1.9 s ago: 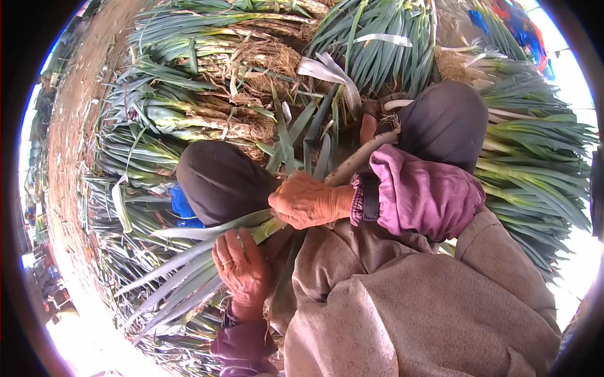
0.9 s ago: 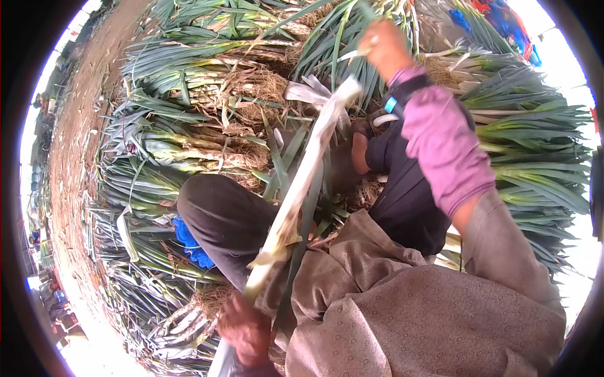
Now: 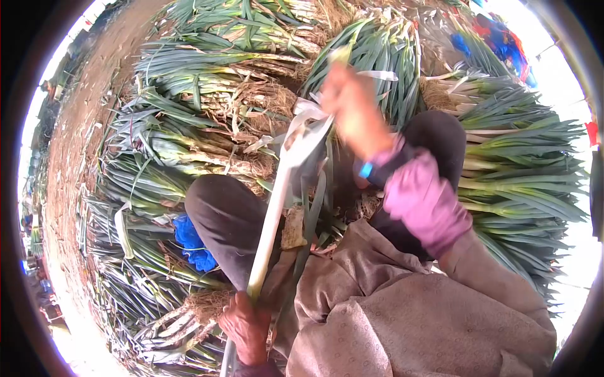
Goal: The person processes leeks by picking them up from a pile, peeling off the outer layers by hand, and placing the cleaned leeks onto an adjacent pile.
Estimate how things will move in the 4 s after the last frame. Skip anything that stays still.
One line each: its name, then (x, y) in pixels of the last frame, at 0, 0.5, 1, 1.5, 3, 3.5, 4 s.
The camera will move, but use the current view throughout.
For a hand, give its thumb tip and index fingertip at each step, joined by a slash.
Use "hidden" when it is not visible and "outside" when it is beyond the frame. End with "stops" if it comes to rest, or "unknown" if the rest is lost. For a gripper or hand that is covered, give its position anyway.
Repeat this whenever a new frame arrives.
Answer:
leek with long white stalk: (261, 264) (261, 283) (259, 204) (287, 185) hidden (299, 201) hidden
long green outer leek leaf: (335, 61) (332, 121) stops
left hand: (253, 303)/(248, 303) (259, 330)/(249, 327) (271, 264)/(281, 249) (306, 231)/(299, 218) unknown
right hand: (334, 74)/(337, 86) (430, 25)/(421, 29) (276, 204)/(272, 209) (286, 197)/(294, 195) unknown

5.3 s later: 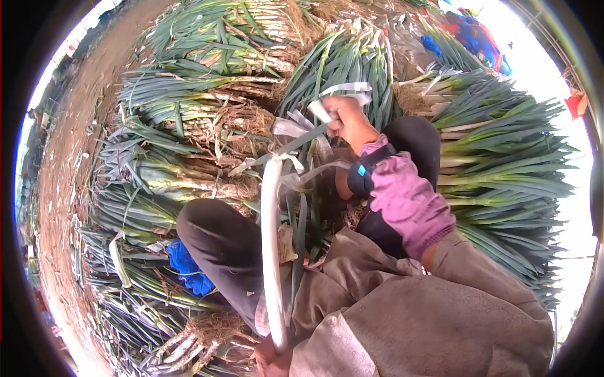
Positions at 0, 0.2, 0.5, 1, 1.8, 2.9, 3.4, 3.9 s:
leek with long white stalk: (274, 297) (263, 289) (261, 281) (260, 274) (245, 270) hidden hidden (279, 241)
thin white strip of leek skin: (321, 113) (281, 168) (274, 181) (261, 203) stops
left hand: (298, 343)/(294, 334) (289, 333)/(289, 324) (286, 316)/(278, 307) (284, 309)/(277, 304) (267, 306)/(267, 303) unknown
right hand: (325, 106)/(323, 111) (295, 169)/(303, 161) (266, 251)/(285, 252) (270, 257)/(281, 258) (301, 201)/(323, 209) unknown

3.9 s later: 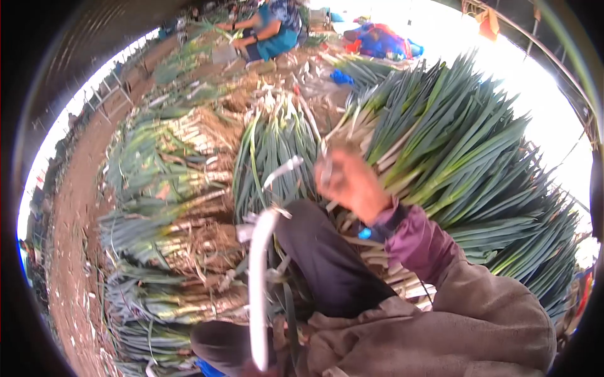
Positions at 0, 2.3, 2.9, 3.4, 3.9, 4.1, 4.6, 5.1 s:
leek with long white stalk: (259, 339) (311, 347) (431, 145) (432, 176) (399, 203) (398, 207) (358, 235) hidden
bunch of loose leek leaves and peelings: (281, 287) (281, 287) (281, 287) (281, 287) (281, 287) (281, 287) (281, 287) (269, 271)
left hand: (273, 365)/(254, 354) (217, 369)/(214, 360) (121, 310)/(81, 309) (185, 323)/(167, 316) (235, 341)/(220, 334) (301, 330)/(284, 320) (292, 326)/(283, 321) (264, 291)/(258, 293)
right hand: (331, 153)/(327, 159) (299, 293)/(281, 264) (433, 101)/(423, 98) (428, 170)/(426, 171) (397, 198)/(396, 204) (398, 203)/(398, 209) (315, 235)/(309, 238) (283, 262)/(285, 266)

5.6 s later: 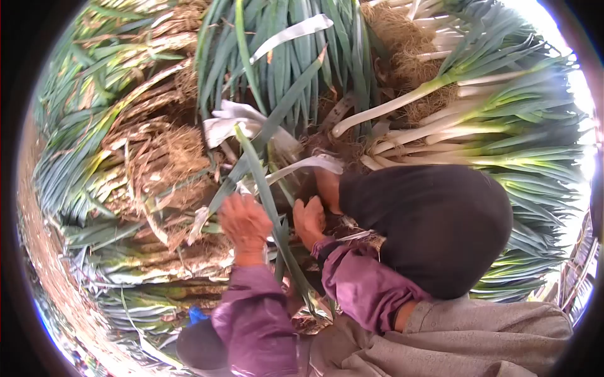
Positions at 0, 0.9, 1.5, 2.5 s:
bunch of loose leek leaves and peelings: (264, 188) (258, 203) (257, 217) outside
left hand: (254, 207)/(249, 201) (221, 209)/(215, 195) (280, 233)/(262, 222) outside
right hand: (299, 201)/(308, 204) (290, 214)/(297, 201) (269, 213)/(262, 213) (250, 276)/(250, 262)

